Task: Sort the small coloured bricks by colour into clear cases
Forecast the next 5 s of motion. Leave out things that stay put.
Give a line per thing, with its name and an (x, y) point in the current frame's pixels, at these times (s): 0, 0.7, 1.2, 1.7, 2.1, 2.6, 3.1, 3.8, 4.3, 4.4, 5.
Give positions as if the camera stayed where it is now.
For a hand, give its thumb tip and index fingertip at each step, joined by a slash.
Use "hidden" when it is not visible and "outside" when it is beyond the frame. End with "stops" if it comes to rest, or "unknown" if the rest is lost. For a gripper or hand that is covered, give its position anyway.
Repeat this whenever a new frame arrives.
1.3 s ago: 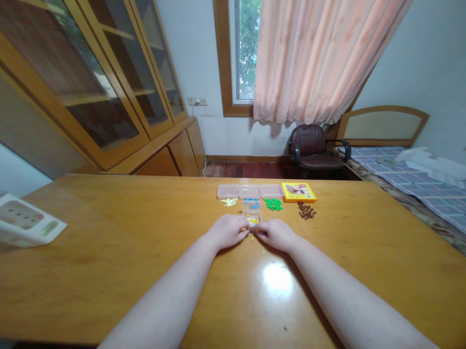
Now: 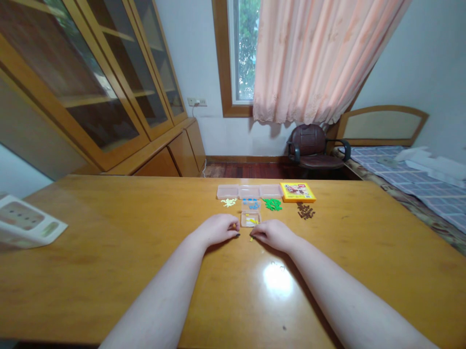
small clear hinged case: (250, 220) (250, 220) (250, 220) (250, 220) (250, 220) (250, 220) (251, 219) (251, 220) (251, 220) (251, 220) (239, 217)
small bright yellow brick: (251, 239) (251, 239) (252, 238) (255, 222) hidden hidden hidden hidden hidden hidden hidden
small bright yellow brick: (251, 234) (255, 220) hidden hidden hidden hidden hidden hidden hidden hidden hidden
left hand: (237, 233)/(237, 234) (240, 226)/(241, 226) (243, 219)/(243, 213) (241, 217)/(245, 218) (242, 220)/(245, 219) (243, 218)/(243, 211) (245, 225)/(241, 197) (242, 221)/(251, 220) (242, 223)/(253, 224) (242, 224)/(254, 224) (243, 231)/(247, 219)
right hand: (255, 236)/(250, 236) (259, 225)/(255, 223) (255, 238)/(252, 240) (258, 224)/(257, 226) (259, 224)/(256, 224) (257, 234)/(255, 237) (266, 213)/(260, 211) (260, 221)/(256, 222) (258, 223)/(255, 227) (257, 223)/(255, 227) (260, 218)/(258, 222)

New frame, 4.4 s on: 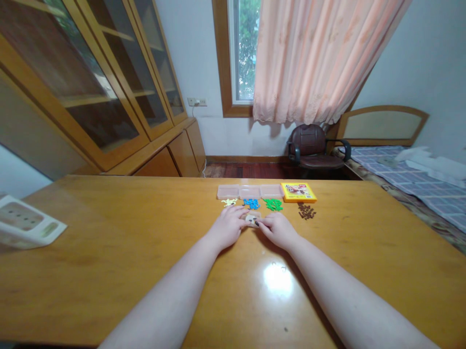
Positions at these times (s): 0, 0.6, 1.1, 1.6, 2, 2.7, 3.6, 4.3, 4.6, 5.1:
small clear hinged case: (252, 220) (240, 217) (200, 198) (195, 196) stops
larger pinkish clear hinged case: (228, 192) (228, 192) (228, 192) (228, 192) (228, 192) (217, 193) (215, 197) (252, 219) (253, 220) (256, 220)
left hand: (243, 225)/(254, 225) (243, 232)/(247, 219) (211, 206)/(203, 194) (209, 203)/(201, 191) (222, 208)/(221, 194) (216, 205)/(218, 198) (215, 206)/(208, 194) (249, 224)/(248, 203) (253, 224)/(250, 209) (257, 221)/(253, 218)
right hand: (258, 224)/(256, 228) (261, 219)/(258, 222) (260, 220)/(260, 227) (260, 219)/(261, 227) (260, 220)/(260, 227) (260, 220)/(262, 229) (260, 220)/(261, 229) (257, 226)/(254, 210) (258, 224)/(251, 219) (263, 219)/(255, 217)

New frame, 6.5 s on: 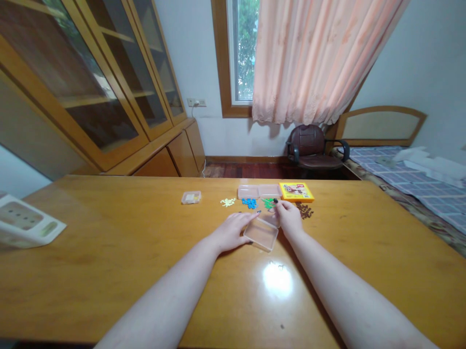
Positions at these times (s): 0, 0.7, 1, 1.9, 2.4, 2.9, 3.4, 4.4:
larger pinkish clear hinged case: (261, 232) (252, 219) stops
left hand: (251, 241)/(259, 214) (240, 225)/(246, 212) (228, 209)/(220, 197) (238, 256)/(236, 230) (264, 282)/(267, 245) (233, 217)/(239, 209) (232, 234)/(229, 215) (260, 250)/(270, 234)
right hand: (275, 201)/(272, 207) (259, 217)/(261, 225) (259, 218)/(260, 226) (259, 217)/(260, 224) (258, 216)/(260, 224) (261, 212)/(260, 221) (262, 211)/(261, 219) (264, 210)/(263, 218)

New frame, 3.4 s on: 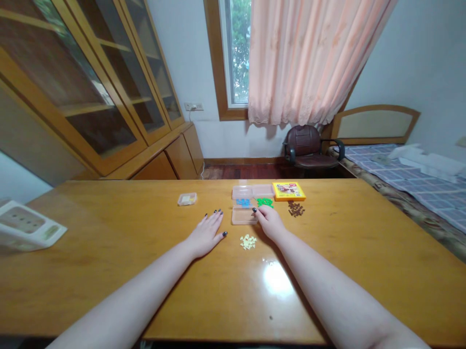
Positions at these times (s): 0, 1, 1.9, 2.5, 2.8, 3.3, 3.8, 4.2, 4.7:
left hand: (226, 233)/(223, 216) (251, 247)/(261, 232) (239, 236)/(239, 237) (236, 230)/(235, 231) (235, 233)/(236, 234) (236, 218)/(236, 219) (237, 223)/(238, 223) (238, 224)/(239, 225) (238, 234)/(243, 234)
right hand: (254, 210)/(254, 218) (256, 209)/(256, 218) (252, 216)/(253, 223) (249, 227)/(245, 227) (248, 235)/(240, 234) (248, 234)/(241, 233) (247, 233)/(245, 235) (247, 230)/(247, 231) (248, 233)/(246, 236)

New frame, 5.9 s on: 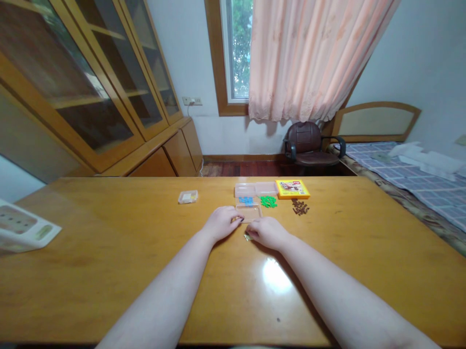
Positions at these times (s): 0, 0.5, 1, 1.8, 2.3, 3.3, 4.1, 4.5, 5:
left hand: (241, 219)/(243, 220) (244, 236)/(247, 236) (243, 234)/(244, 236) (248, 240)/(246, 242) (245, 230)/(241, 236) (237, 238)/(247, 240) (240, 238)/(244, 239) (240, 237)/(242, 239) (239, 215)/(239, 214)
right hand: (250, 232)/(249, 233) (256, 218)/(252, 215) (255, 226)/(253, 228) (259, 238)/(254, 238) (256, 236)/(254, 238) (256, 235)/(253, 235) (255, 234)/(253, 236) (259, 214)/(258, 215) (257, 216)/(258, 220)

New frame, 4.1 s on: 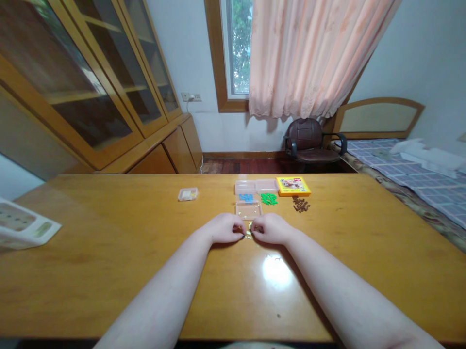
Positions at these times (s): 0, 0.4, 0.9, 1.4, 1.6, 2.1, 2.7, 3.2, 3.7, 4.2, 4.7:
left hand: (240, 236)/(244, 237) (240, 235)/(243, 237) (239, 213)/(240, 212) (242, 237)/(243, 235) (241, 235)/(241, 237) (241, 224)/(242, 224) (240, 234)/(241, 236) (241, 217)/(242, 218) (248, 232)/(254, 232) (244, 225)/(243, 229) (246, 227)/(245, 231)
right hand: (255, 232)/(253, 234) (259, 212)/(258, 213) (257, 214)/(258, 218) (258, 216)/(258, 222) (258, 216)/(259, 222) (258, 216)/(262, 224) (259, 215)/(262, 222) (257, 218)/(263, 226) (258, 221)/(264, 230) (260, 228)/(258, 229) (259, 215)/(258, 217)

